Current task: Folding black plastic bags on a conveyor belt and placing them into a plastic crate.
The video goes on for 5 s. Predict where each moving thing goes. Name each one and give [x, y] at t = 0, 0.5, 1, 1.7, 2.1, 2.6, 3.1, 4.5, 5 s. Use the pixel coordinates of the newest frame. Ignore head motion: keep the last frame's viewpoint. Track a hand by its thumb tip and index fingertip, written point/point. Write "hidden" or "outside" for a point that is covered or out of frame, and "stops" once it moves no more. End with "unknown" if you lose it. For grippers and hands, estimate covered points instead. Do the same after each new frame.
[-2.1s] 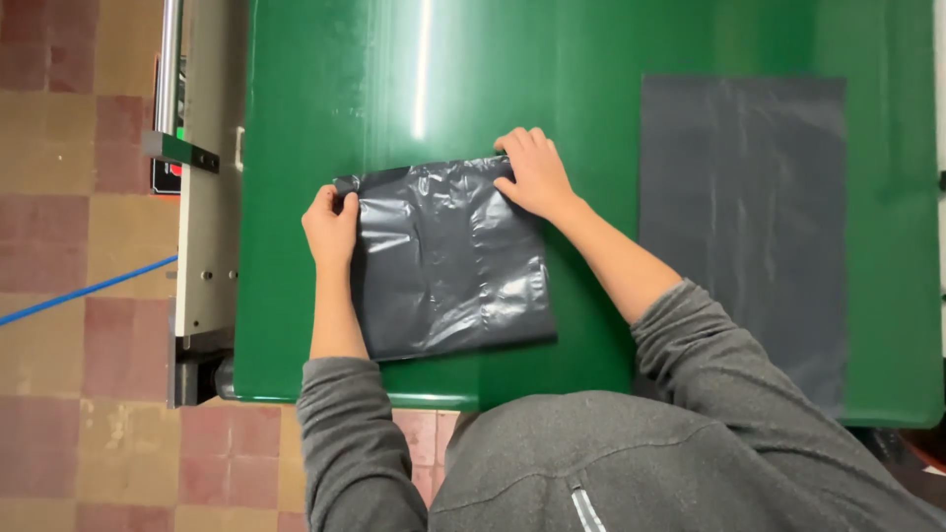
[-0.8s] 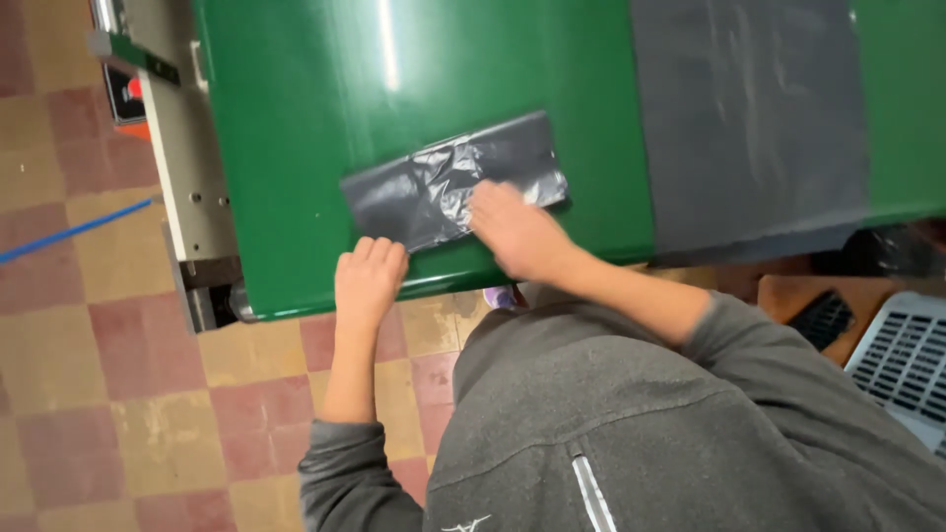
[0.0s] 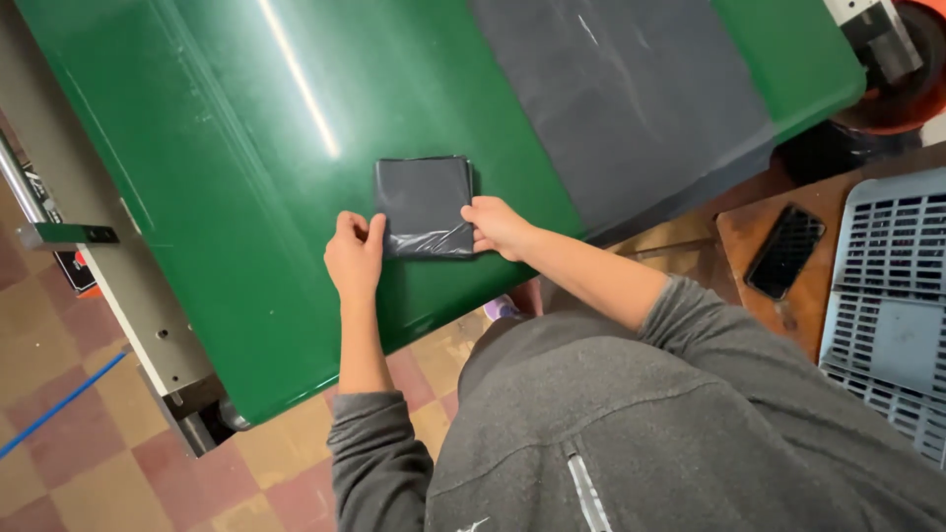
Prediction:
black plastic bag: [628, 96] [628, 96] [630, 102] [559, 63] [554, 76] [571, 81] [590, 73] [511, 158] [442, 204]
left hand: [377, 216]/[365, 232] [596, 251]/[623, 219] [642, 199]/[660, 181] outside/[462, 3] outside [454, 60]/[489, 66] [555, 141]/[556, 126] [477, 174]/[449, 171] [406, 198]/[369, 186]
right hand: [465, 211]/[464, 216] [626, 263]/[614, 240] [824, 151]/[830, 120] outside outside [678, 67]/[675, 59] [686, 85]/[679, 72] [543, 177]/[538, 153] [455, 216]/[471, 179]

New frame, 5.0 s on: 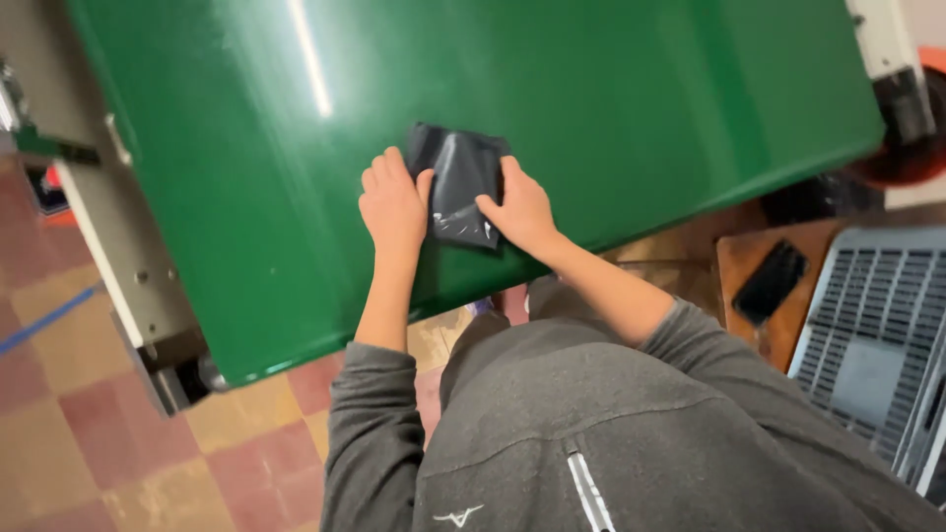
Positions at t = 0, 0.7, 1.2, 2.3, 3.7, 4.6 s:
black plastic bag: [458, 192] [721, 270] outside hidden hidden hidden
black plastic bag: [460, 183] [734, 272] outside outside hidden hidden
black plastic bag: hidden hidden hidden hidden [648, 103] [620, 70]
left hand: [431, 171]/[393, 152] [741, 258]/[766, 237] outside outside [667, 180]/[663, 173] [543, 2]/[523, 9]
right hand: [479, 197]/[501, 162] [730, 269]/[765, 229] outside outside/[937, 414] [796, 183]/[796, 161] outside

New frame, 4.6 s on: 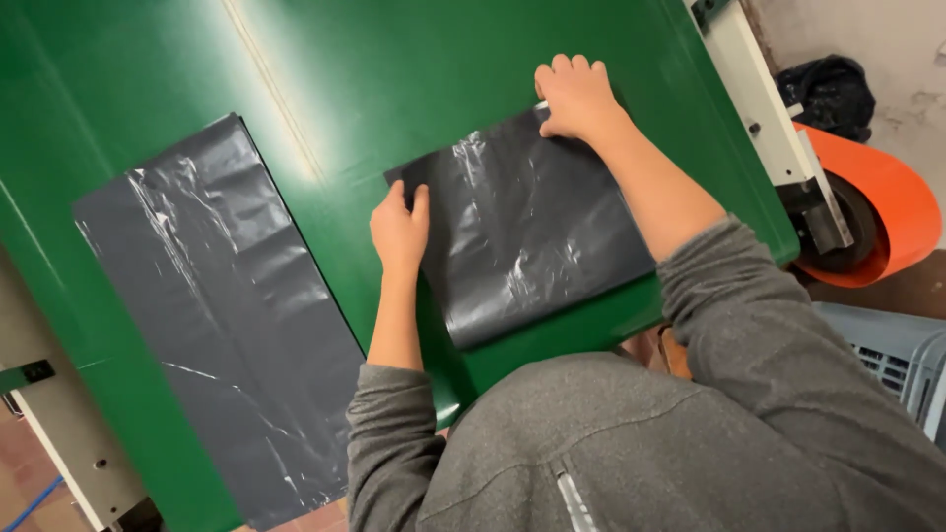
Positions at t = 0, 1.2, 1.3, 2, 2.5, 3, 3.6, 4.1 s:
black plastic bag: [517, 225] [531, 257] [542, 258] [585, 243] [594, 230] [604, 234] stops
black plastic bag: [229, 318] [229, 318] [229, 318] [229, 318] [229, 318] [229, 318] [263, 395] [305, 281]
left hand: [421, 186]/[405, 191] [494, 348]/[488, 348] [509, 362]/[500, 361] [557, 245]/[530, 246] [514, 286]/[490, 275] [340, 507]/[278, 480] outside [130, 293]/[119, 288]
right hand: [545, 132]/[545, 95] [589, 319]/[577, 305] [556, 353]/[540, 337] [627, 292]/[626, 284] [529, 294]/[521, 258] [420, 476]/[377, 443] [389, 487]/[375, 476] [255, 237]/[249, 225]

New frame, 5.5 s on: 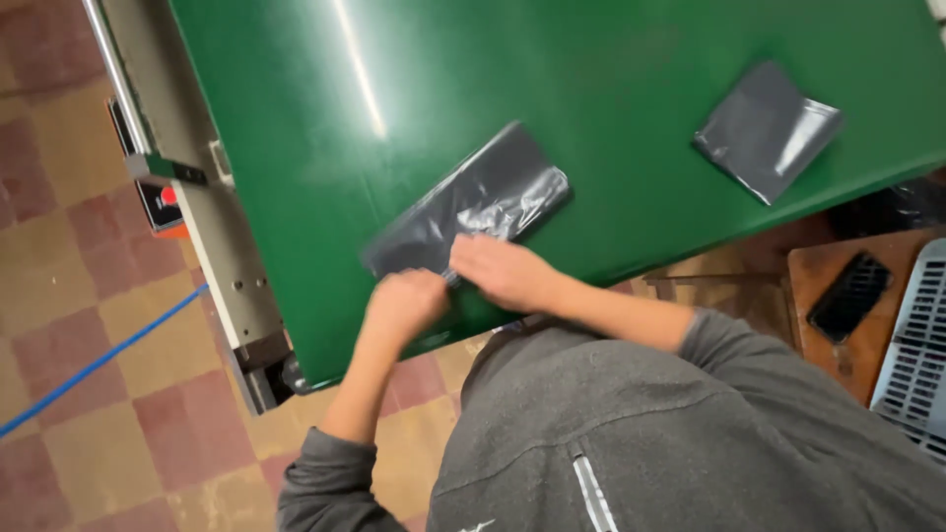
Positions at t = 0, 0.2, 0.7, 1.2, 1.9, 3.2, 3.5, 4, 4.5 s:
black plastic bag: [769, 130] [769, 130] [769, 130] [769, 130] [747, 126] hidden hidden hidden hidden
black plastic bag: [470, 207] [494, 226] [496, 194] [724, 136] [742, 127] outside hidden hidden hidden
left hand: [443, 298]/[435, 294] [473, 230]/[475, 245] [468, 177]/[449, 184] [722, 119]/[707, 112] [765, 97]/[743, 76] outside [858, 238]/[864, 207] [679, 281]/[659, 245] [516, 332]/[475, 285]
right hand: [487, 276]/[461, 257] [509, 287]/[493, 279] [534, 207]/[535, 213] [799, 145]/[812, 122] [819, 132]/[901, 89] outside outside [760, 245]/[775, 218] [568, 309]/[557, 256]

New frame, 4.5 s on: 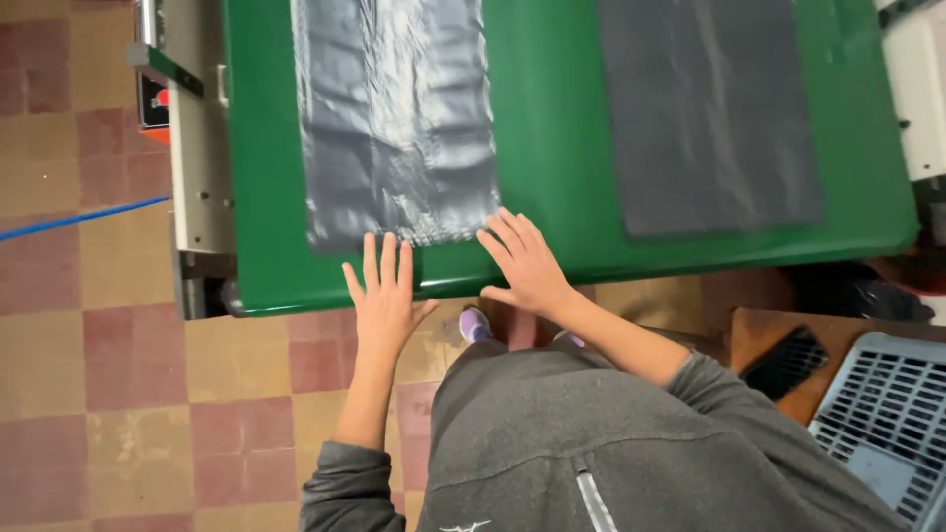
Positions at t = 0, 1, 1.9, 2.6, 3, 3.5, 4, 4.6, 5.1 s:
black plastic bag: [396, 118] [409, 116] [389, 142] [413, 156] [461, 191] [475, 173] stops
black plastic bag: [712, 111] [712, 111] [712, 111] [712, 111] [712, 111] [712, 111] [712, 111] [705, 122] [671, 114]
left hand: [434, 303]/[403, 244] [302, 70]/[310, 77] [266, 127]/[337, 117] [353, 222]/[354, 215] [427, 178]/[432, 200] [444, 143]/[415, 155] [651, 271]/[680, 255] [654, 85]/[646, 83] [627, 25]/[608, 15]
right hand: [484, 289]/[482, 232] [464, 38]/[470, 25] [459, 140]/[451, 130] [457, 198]/[451, 179] [463, 234]/[455, 230] [528, 227]/[515, 230] [675, 294]/[676, 273] [832, 116]/[852, 96] [744, 33]/outside

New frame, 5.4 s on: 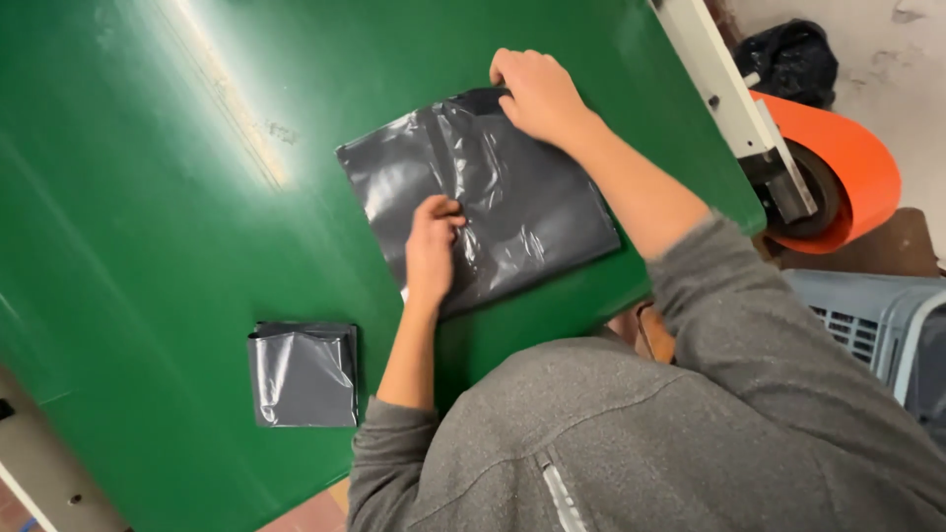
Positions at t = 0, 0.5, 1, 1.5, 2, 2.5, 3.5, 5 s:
black plastic bag: [305, 374] [305, 374] [305, 374] [305, 374] [305, 374] [314, 378] [553, 477] hidden
black plastic bag: [480, 199] [484, 245] [503, 247] [546, 237] [560, 256] [311, 374] [574, 499] outside
left hand: [431, 213]/[436, 194] [360, 271]/[379, 245] [455, 334]/[449, 338] [494, 224]/[497, 245] [507, 271]/[491, 268] [269, 378]/[251, 385] [555, 474]/[584, 463] [914, 446]/outside
right hand: [507, 107]/[507, 86] [576, 265]/[568, 262] [533, 320]/[517, 303] [572, 279]/[560, 268] [583, 273]/[578, 259] [345, 376]/[337, 350] [571, 463]/[580, 435] outside

